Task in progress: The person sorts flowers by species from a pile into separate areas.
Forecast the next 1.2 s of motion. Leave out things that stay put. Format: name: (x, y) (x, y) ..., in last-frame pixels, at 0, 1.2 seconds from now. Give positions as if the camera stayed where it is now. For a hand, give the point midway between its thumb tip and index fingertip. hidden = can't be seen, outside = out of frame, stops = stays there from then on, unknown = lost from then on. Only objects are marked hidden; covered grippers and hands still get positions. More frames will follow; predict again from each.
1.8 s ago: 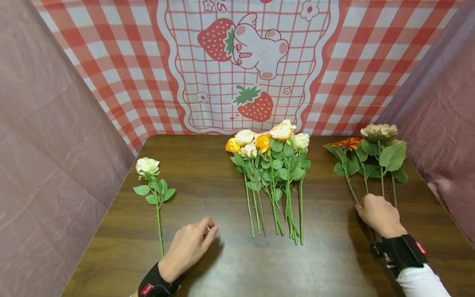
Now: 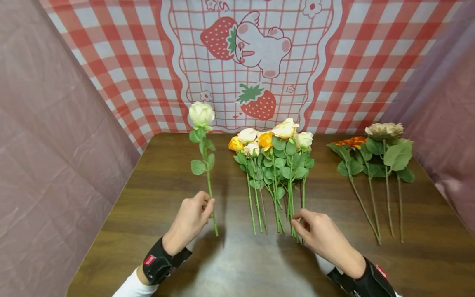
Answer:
pale greenish-white rose: (205, 153) (259, 164)
left hand: (217, 203) (245, 216)
right hand: (295, 220) (268, 213)

